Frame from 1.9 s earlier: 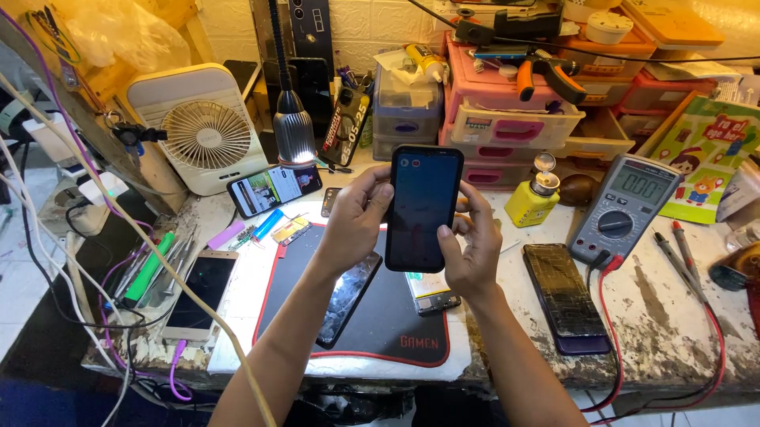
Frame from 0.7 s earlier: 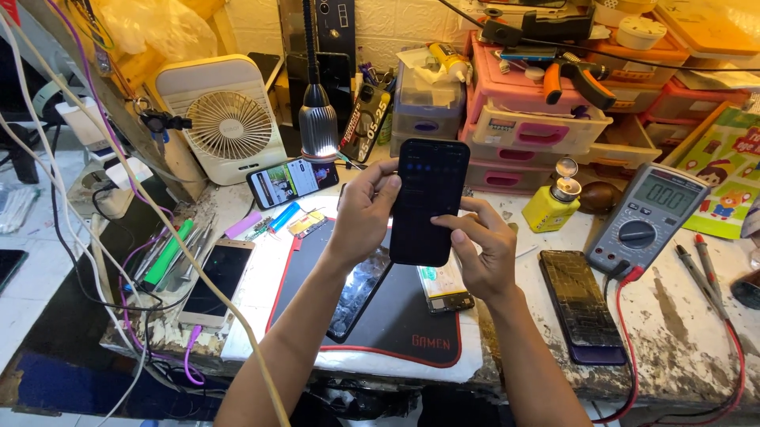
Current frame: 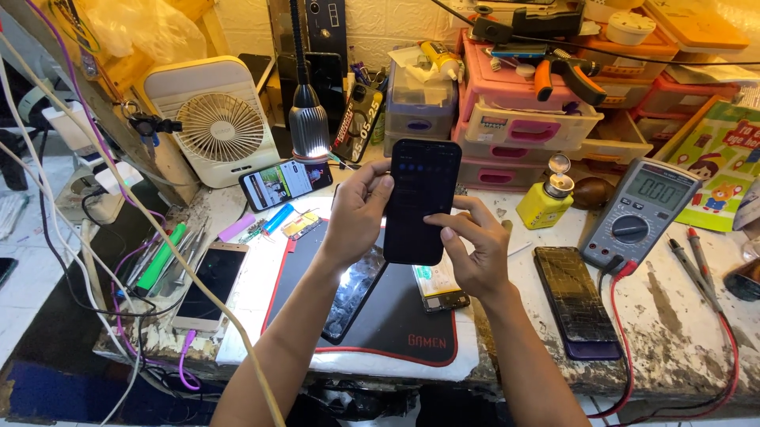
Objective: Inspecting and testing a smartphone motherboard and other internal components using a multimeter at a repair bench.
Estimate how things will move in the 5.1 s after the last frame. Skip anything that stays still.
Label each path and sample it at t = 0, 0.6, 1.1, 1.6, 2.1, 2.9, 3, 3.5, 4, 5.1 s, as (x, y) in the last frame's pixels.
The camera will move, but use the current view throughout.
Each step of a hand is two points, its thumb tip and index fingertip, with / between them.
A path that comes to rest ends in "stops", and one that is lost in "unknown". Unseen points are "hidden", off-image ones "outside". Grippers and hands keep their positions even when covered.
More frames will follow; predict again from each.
black smartphone in a case: (420, 202) (423, 204) (422, 209) (418, 205) (430, 223) (430, 201) (432, 204) (477, 179) (493, 167) (494, 166)
left hand: (392, 174)/(406, 158) (394, 177)/(409, 162) (394, 179)/(408, 166) (386, 178)/(399, 165) (410, 196)/(420, 182) (401, 178)/(413, 161) (405, 181)/(417, 164) (450, 167)/(458, 154) (467, 156)/(471, 147) (488, 156)/(474, 143)
right hand: (450, 223)/(427, 218) (452, 222)/(431, 206) (450, 225)/(434, 200) (419, 238)/(428, 188) (476, 197)/(457, 185) (426, 228)/(438, 184) (437, 215)/(437, 189) (449, 215)/(508, 172) (459, 194)/(526, 165) (465, 198)/(526, 167)

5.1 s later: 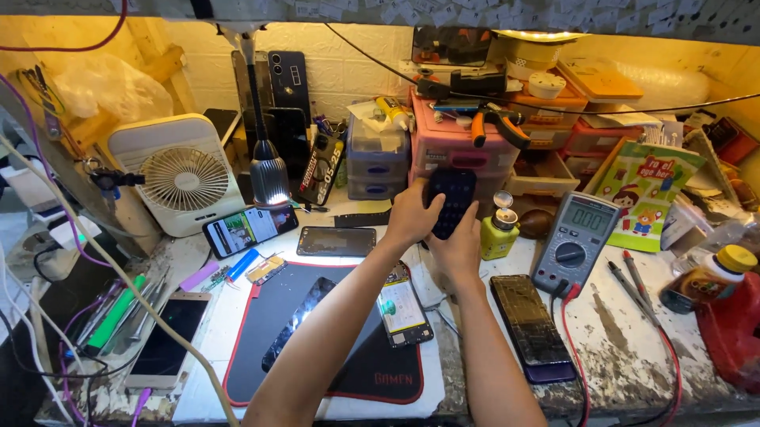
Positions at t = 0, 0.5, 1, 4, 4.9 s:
left hand: (444, 193)/(431, 182) (442, 215)/(429, 182) (451, 213)/(428, 183) (310, 241)/(303, 207) (295, 231)/(281, 204)

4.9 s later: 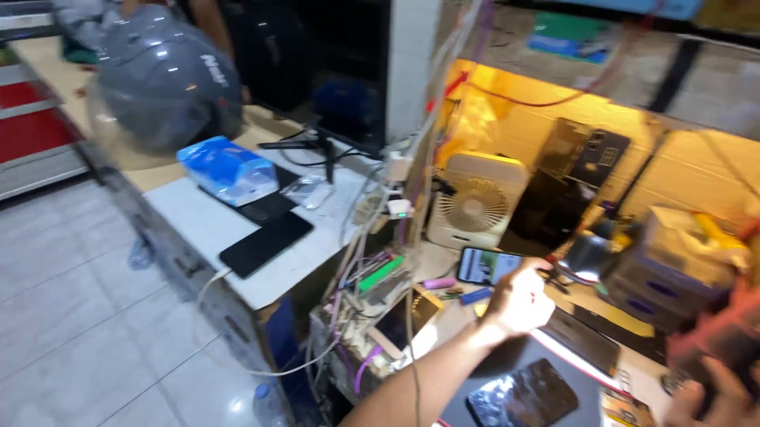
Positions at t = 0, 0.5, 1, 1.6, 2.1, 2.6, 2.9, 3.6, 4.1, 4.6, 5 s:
dark smartphone with glossy smudged screen: (522, 397) (522, 397) (533, 397) (592, 328) (557, 314) (550, 289) (583, 322) (557, 330) (565, 341) stops
left hand: (548, 298)/(548, 267) (541, 301)/(544, 301) (556, 297)/(557, 306) (566, 326)/(568, 327) (560, 288)/(550, 274) (547, 269)/(548, 288) (584, 299)/(585, 317) (548, 283)/(553, 304) (548, 292)/(559, 322) stops
right hand: (678, 329)/(719, 297) (595, 404)/(582, 376) (572, 408)/(532, 361) (610, 340)/(643, 294) (584, 352)/(571, 311) (552, 358)/(563, 325) (555, 349)/(578, 320) (541, 367)/(551, 361) (535, 380)/(556, 356) (536, 375)/(561, 349) (536, 374)/(560, 348)

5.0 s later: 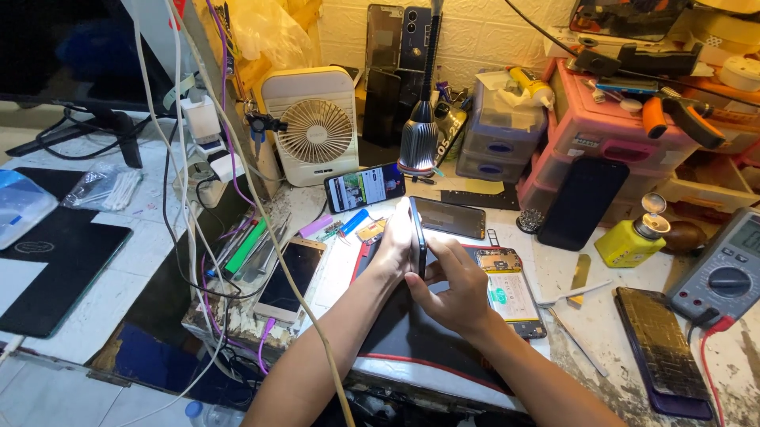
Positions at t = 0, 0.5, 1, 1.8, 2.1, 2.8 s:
dark smartphone with glossy smudged screen: (417, 237) (414, 236) (415, 235) (409, 229) (401, 232) (489, 297)
left hand: (405, 198)/(420, 221) (399, 188)/(415, 212) (400, 193)/(419, 215) (396, 178)/(419, 191) (387, 184)/(410, 193) (470, 305)/(465, 244)
right hand: (407, 275)/(422, 241) (404, 282)/(419, 243) (407, 273)/(424, 234) (403, 279)/(417, 232) (426, 256)/(411, 248) (474, 334)/(461, 348)

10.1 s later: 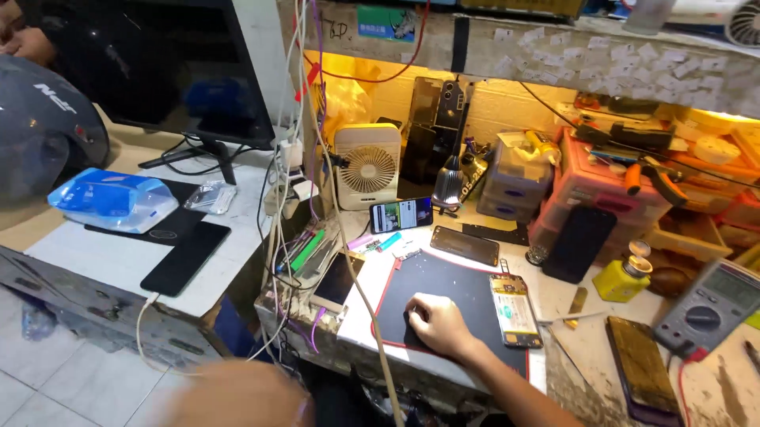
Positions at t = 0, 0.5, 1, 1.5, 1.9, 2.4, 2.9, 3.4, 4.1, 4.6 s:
opened phone with exposed battery and motherboard: (514, 310) (514, 310) (504, 307) (498, 283) (451, 259) (457, 266) (438, 311) (441, 312) (444, 302) (455, 303)
small motherboard cover plate: (406, 250) hidden hidden hidden hidden hidden (400, 249) (402, 253) (420, 255) (441, 274)
left hand: (338, 402)/(334, 410) (428, 240)/(411, 244) (409, 246)/(412, 247) (410, 248)/(412, 254) (426, 248)/(436, 251) (413, 244)/(423, 247) (395, 249)/(393, 247) (397, 263)/(392, 255) (402, 259)/(402, 266) (427, 281)/(430, 286)
right hand: (418, 322)/(414, 321) (411, 311)/(412, 311) (492, 305)/(499, 289) (483, 306)/(511, 270) (443, 279)/(466, 239) (446, 290)/(467, 247) (449, 330)/(441, 297) (441, 321)/(436, 291) (440, 316)/(446, 279) (449, 273)/(447, 263)

